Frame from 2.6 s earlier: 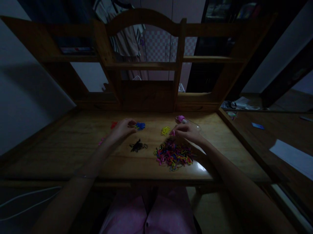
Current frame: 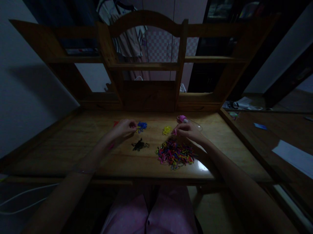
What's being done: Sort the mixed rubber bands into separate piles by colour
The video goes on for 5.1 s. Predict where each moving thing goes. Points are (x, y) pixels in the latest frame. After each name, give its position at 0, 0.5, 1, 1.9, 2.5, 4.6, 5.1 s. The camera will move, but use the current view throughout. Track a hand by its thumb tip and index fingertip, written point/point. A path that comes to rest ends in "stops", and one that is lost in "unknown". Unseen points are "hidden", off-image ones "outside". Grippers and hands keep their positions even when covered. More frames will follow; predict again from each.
pink rubber band: (176, 132) (176, 132) (176, 132) (176, 132) (176, 132) (108, 139) hidden
yellow rubber band: (136, 131) (139, 131) (137, 130) (146, 128) (154, 127) (160, 132) (160, 132)
left hand: (137, 130)/(138, 130) (138, 131)/(137, 131) (135, 134)/(136, 132) (128, 133)/(129, 132) (154, 128)/(154, 126) (119, 138)/(118, 136) (159, 147)/(161, 150)
right hand: (176, 131)/(175, 135) (176, 131)/(175, 135) (176, 131)/(175, 134) (176, 131)/(175, 135) (177, 131)/(176, 134) (180, 126)/(176, 130) (180, 126)/(177, 129)

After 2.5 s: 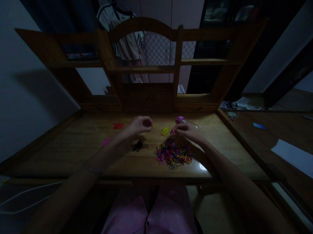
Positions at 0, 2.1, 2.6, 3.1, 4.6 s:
pink rubber band: (173, 132) (107, 140) hidden hidden hidden
yellow rubber band: (152, 128) (158, 133) (158, 133) (158, 133) hidden
left hand: (152, 129)/(152, 127) (118, 139)/(117, 137) (157, 147)/(159, 150) (160, 150)/(163, 150) (164, 146)/(162, 145)

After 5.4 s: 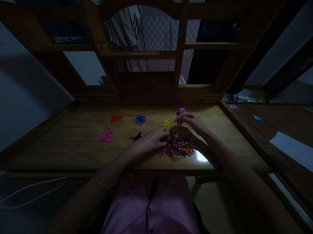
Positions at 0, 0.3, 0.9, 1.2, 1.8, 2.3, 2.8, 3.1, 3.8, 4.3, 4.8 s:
blue rubber band: hidden hidden (166, 133) (168, 134) (169, 130) (169, 132) (169, 132) (170, 129) (171, 124) stops
black rubber band: hidden hidden hidden hidden hidden hidden (168, 130) (163, 131) (153, 135) (145, 134) (140, 134)
left hand: (167, 142)/(168, 144) (164, 138)/(165, 137) (166, 135)/(164, 133) (169, 136)/(168, 134) (170, 133)/(172, 126) (171, 135)/(171, 131) (170, 135)/(168, 134) (165, 134)/(162, 132) (152, 138)/(149, 135) (167, 137)/(167, 137) (136, 140)/(135, 141)
right hand: (180, 118)/(176, 122) (179, 119)/(176, 123) (177, 121)/(174, 124) (170, 134)/(166, 129) (171, 132)/(173, 126) (171, 132)/(171, 131) (172, 134)/(172, 133) (174, 133)/(175, 131) (174, 127)/(175, 127) stops

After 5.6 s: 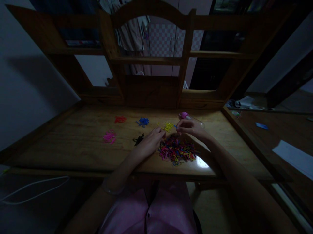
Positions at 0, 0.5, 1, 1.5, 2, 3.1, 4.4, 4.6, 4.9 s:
blue rubber band: (175, 126) (176, 126) (177, 125) (175, 124) (148, 124) (143, 129) stops
blue rubber band: hidden hidden hidden hidden hidden hidden (173, 138) (172, 138) (142, 120)
right hand: (178, 130)/(179, 131) (178, 130)/(179, 131) (179, 128)/(179, 130) (178, 128)/(178, 130) (178, 124)/(176, 125) (182, 121)/(180, 123) (177, 144)/(174, 141) (177, 143)/(176, 141) (177, 136)/(176, 135)

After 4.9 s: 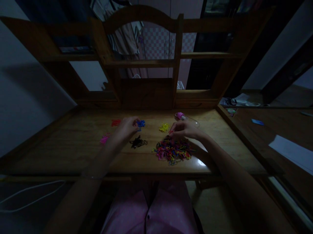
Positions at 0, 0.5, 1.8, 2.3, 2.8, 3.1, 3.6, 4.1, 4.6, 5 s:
red rubber band: (171, 135) (171, 131) (120, 122) hidden hidden hidden hidden hidden hidden hidden
yellow rubber band: hidden hidden hidden hidden hidden hidden (177, 140) (173, 138) (169, 136) (170, 135)
left hand: (139, 128)/(142, 124) (143, 127)/(142, 129) (122, 119)/(121, 119) (159, 132)/(160, 130) (186, 148)/(187, 145) (185, 145)/(186, 146) (176, 140)/(179, 139) (171, 138)/(173, 133) (167, 136)/(169, 133) (171, 136)/(173, 131)
right hand: (172, 136)/(172, 135) (171, 133)/(172, 132) (172, 126)/(171, 132) (176, 121)/(174, 128) (177, 119)/(175, 126) (178, 119)/(175, 125) (177, 120)/(175, 126) (173, 134)/(170, 133) (173, 137)/(172, 134) (173, 136)/(173, 133)

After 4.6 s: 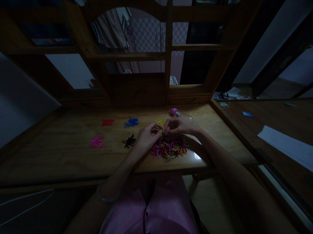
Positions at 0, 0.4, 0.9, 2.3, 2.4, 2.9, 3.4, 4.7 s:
yellow rubber band: (163, 133) (164, 132) (163, 131) (113, 122) (110, 122) (157, 121) hidden hidden
black rubber band: (165, 133) (166, 130) (166, 128) (166, 127) (166, 126) (167, 125) (168, 125) hidden
right hand: (167, 134)/(167, 131) (167, 133)/(167, 130) (168, 132)/(166, 129) (166, 126)/(167, 128) (166, 125)/(166, 128) (168, 122)/(169, 125) (169, 121)/(169, 124) (165, 129)/(166, 132)

